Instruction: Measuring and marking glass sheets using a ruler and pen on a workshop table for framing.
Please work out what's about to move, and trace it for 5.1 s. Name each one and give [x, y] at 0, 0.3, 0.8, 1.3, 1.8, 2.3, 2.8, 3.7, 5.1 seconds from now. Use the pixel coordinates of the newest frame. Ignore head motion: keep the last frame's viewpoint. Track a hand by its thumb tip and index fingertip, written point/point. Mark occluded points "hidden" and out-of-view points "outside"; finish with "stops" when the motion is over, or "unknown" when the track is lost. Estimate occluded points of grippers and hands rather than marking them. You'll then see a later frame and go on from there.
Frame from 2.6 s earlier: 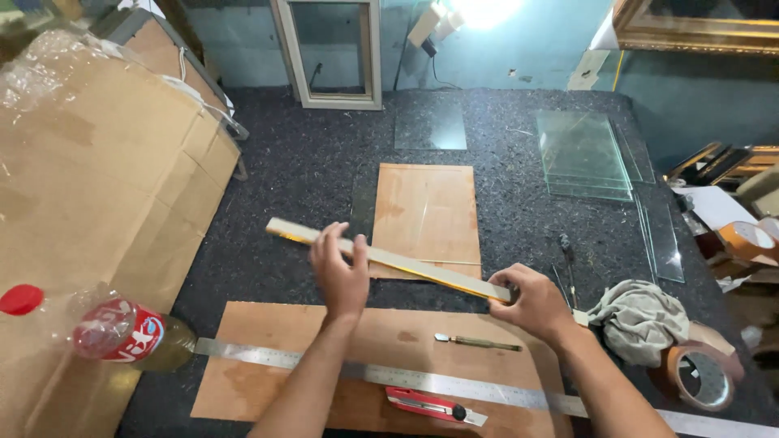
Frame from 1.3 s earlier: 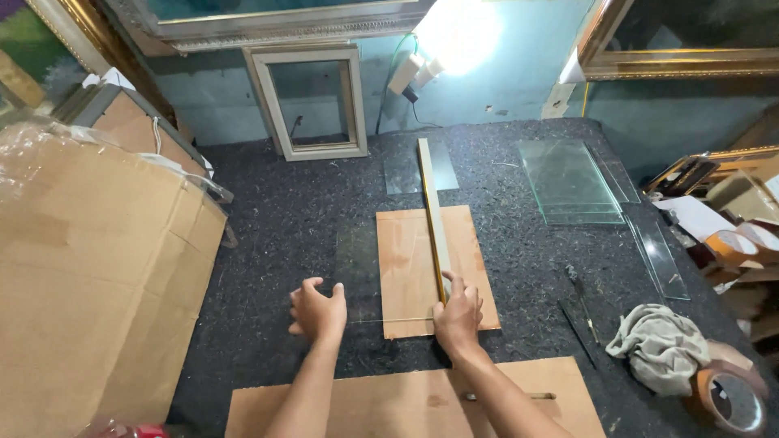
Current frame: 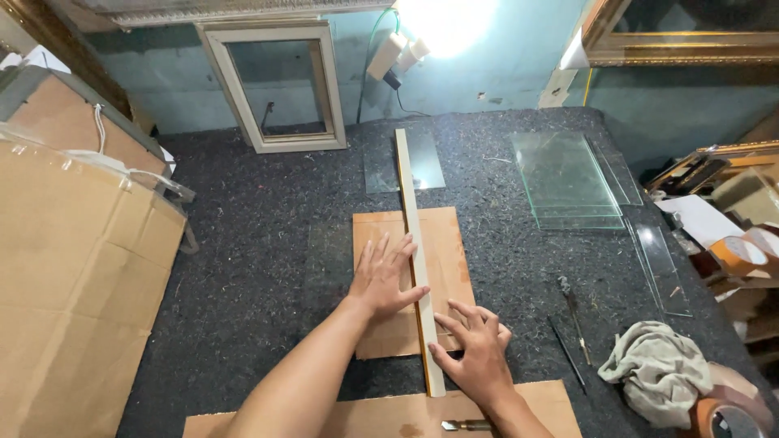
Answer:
left hand: [427, 290]/[416, 245] [427, 288]/[416, 241] [429, 289]/[418, 243] [428, 292]/[418, 244] [428, 293]/[418, 245] [429, 294]/[416, 244] [429, 295]/[417, 246] [427, 317]/[417, 244] [430, 318]/[419, 245]
right hand: [432, 347]/[434, 319] [430, 348]/[434, 320] [428, 359]/[446, 354] [422, 370]/[442, 354] stops

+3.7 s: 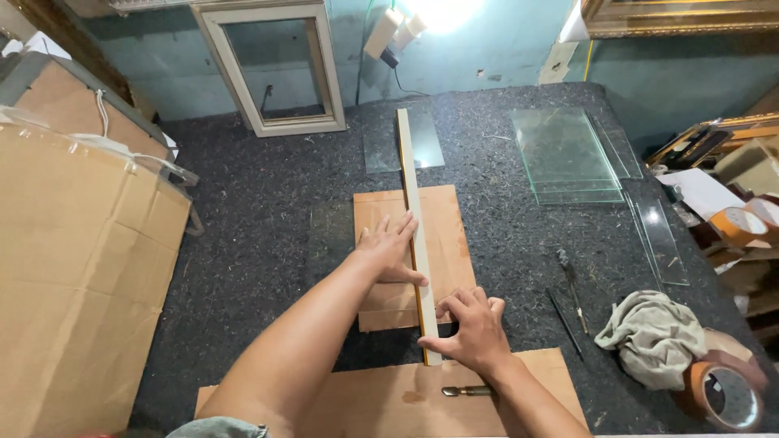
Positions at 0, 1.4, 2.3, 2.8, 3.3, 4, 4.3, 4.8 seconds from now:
small oil brush: [573, 290] [573, 290] [573, 290] [573, 290] [476, 293] [445, 204] [462, 288] [571, 293]
left hand: [426, 286]/[416, 218] [428, 287]/[417, 218] [429, 291]/[418, 223] [426, 289]/[421, 224] [430, 286]/[419, 221] [420, 262]/[420, 217] [428, 281]/[420, 221] [430, 288]/[420, 223]
right hand: [419, 343]/[443, 322] [422, 343]/[444, 324] [458, 302]/[461, 304] [588, 311]/[590, 311] [493, 306]/[493, 307] [445, 202]/[451, 211] [465, 291]/[471, 295] [577, 307]/[577, 305]

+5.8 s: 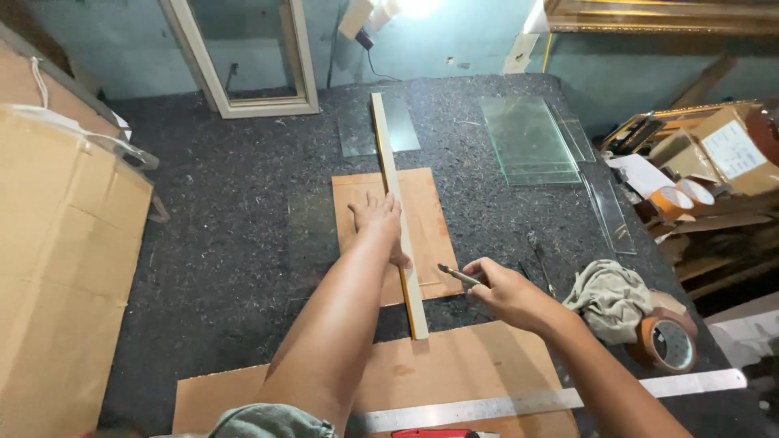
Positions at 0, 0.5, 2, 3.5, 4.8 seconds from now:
brass-handled glass cutter: [470, 280] [450, 256] [455, 296] [408, 169] [424, 242]
left hand: [412, 269]/[397, 203] [408, 268]/[397, 203] [394, 228]/[401, 208] [387, 236]/[393, 197] [390, 229]/[397, 203]
right hand: [472, 292]/[469, 279] [447, 259]/[439, 258] [452, 304]/[450, 312] [403, 170]/[404, 176] [426, 246]/[421, 255]

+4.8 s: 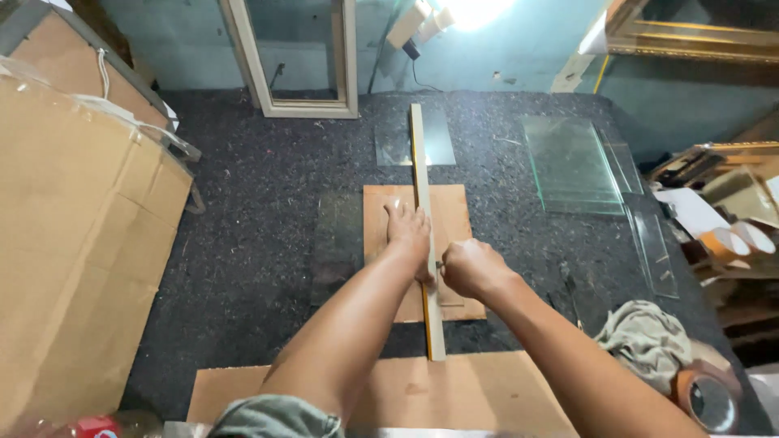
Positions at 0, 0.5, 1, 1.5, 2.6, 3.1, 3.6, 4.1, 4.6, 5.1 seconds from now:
cream and gold frame moulding strip: [425, 224] [429, 229] [427, 228] [418, 340] [420, 378] stops
clear glass sheet: [388, 247] [388, 247] [388, 247] [388, 247] [385, 249] [388, 241] [384, 251] [368, 259] [455, 273] [464, 278]
narrow glass offcut strip: hidden hidden hidden hidden hidden hidden [458, 260] [548, 275] [728, 300] [691, 259]
brass-handled glass cutter: [453, 264] [483, 344] [488, 316] [578, 391] [523, 339] stops
left hand: [420, 248]/[429, 221] [439, 296]/[429, 235] [380, 336]/[374, 310] [445, 381]/[445, 339] [327, 292]/[303, 292] [316, 280]/[310, 277] [310, 289]/[311, 277] [307, 311]/[314, 292] [416, 308]/[418, 293] [433, 311]/[432, 298]
right hand: [455, 268]/[448, 275] [487, 365]/[489, 363] [463, 343]/[481, 328] [568, 421]/[583, 406] [459, 320]/[462, 299] [463, 291]/[470, 283] [455, 294]/[451, 290] [551, 311]/[539, 305] [740, 338]/[708, 333] [700, 294]/[697, 288]

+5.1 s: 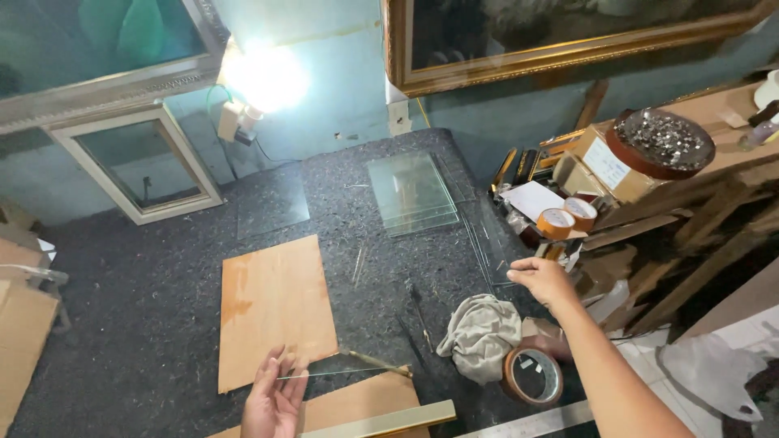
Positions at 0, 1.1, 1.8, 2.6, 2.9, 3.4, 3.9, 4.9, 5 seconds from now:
clear glass sheet: [310, 321] [295, 330] [249, 307] stops
long steel ruler: [523, 426] [523, 426] [523, 426] [523, 426] outside [399, 408] [421, 272] [420, 290] [422, 294]
left hand: [272, 361]/[279, 349] [172, 351]/[216, 338] [82, 426]/[112, 404] outside outside outside [175, 362]/[173, 370] [200, 361]/[183, 370] [204, 364]/[180, 372]
right hand: [508, 275]/[512, 270] [359, 342]/[350, 331] [266, 345]/[268, 335] outside outside outside [371, 290]/[405, 292] [362, 300]/[382, 303] [372, 291]/[381, 292]

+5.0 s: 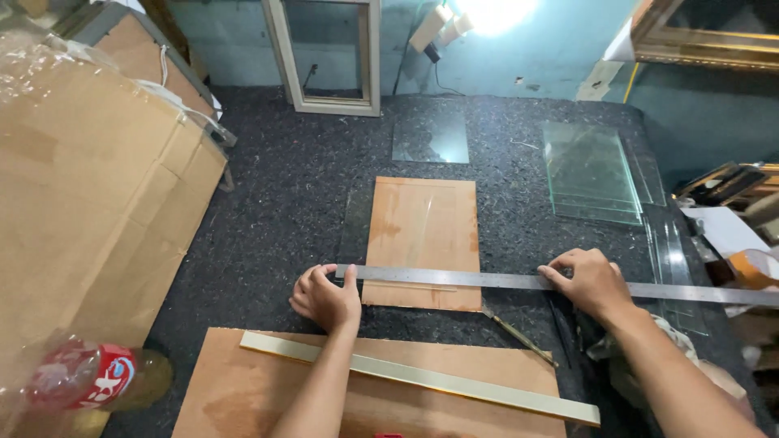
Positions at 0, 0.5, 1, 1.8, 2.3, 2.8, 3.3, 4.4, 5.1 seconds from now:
long steel ruler: [566, 285] [574, 287] [579, 286] [539, 276] [539, 276] [547, 279] [563, 284] [570, 200] [535, 191]
thin black pen: [557, 328] [560, 317] [508, 278] [455, 244] [456, 249] [457, 251] [548, 290] [572, 211] [544, 198]
left hand: [351, 271]/[332, 271] [350, 269]/[333, 273] [351, 268]/[332, 271] [353, 266]/[332, 270] [353, 265]/[330, 270] [355, 266]/[332, 271] [351, 268]/[330, 269] [358, 198]/[348, 205] [365, 190]/[351, 192]
right hand: [544, 268]/[548, 272] [557, 332]/[560, 323] [517, 276]/[501, 255] [439, 248]/[441, 257] [437, 250]/[440, 259] [436, 251]/[437, 257] [532, 290]/[530, 267] [562, 217]/[547, 198] [525, 195]/[521, 183]

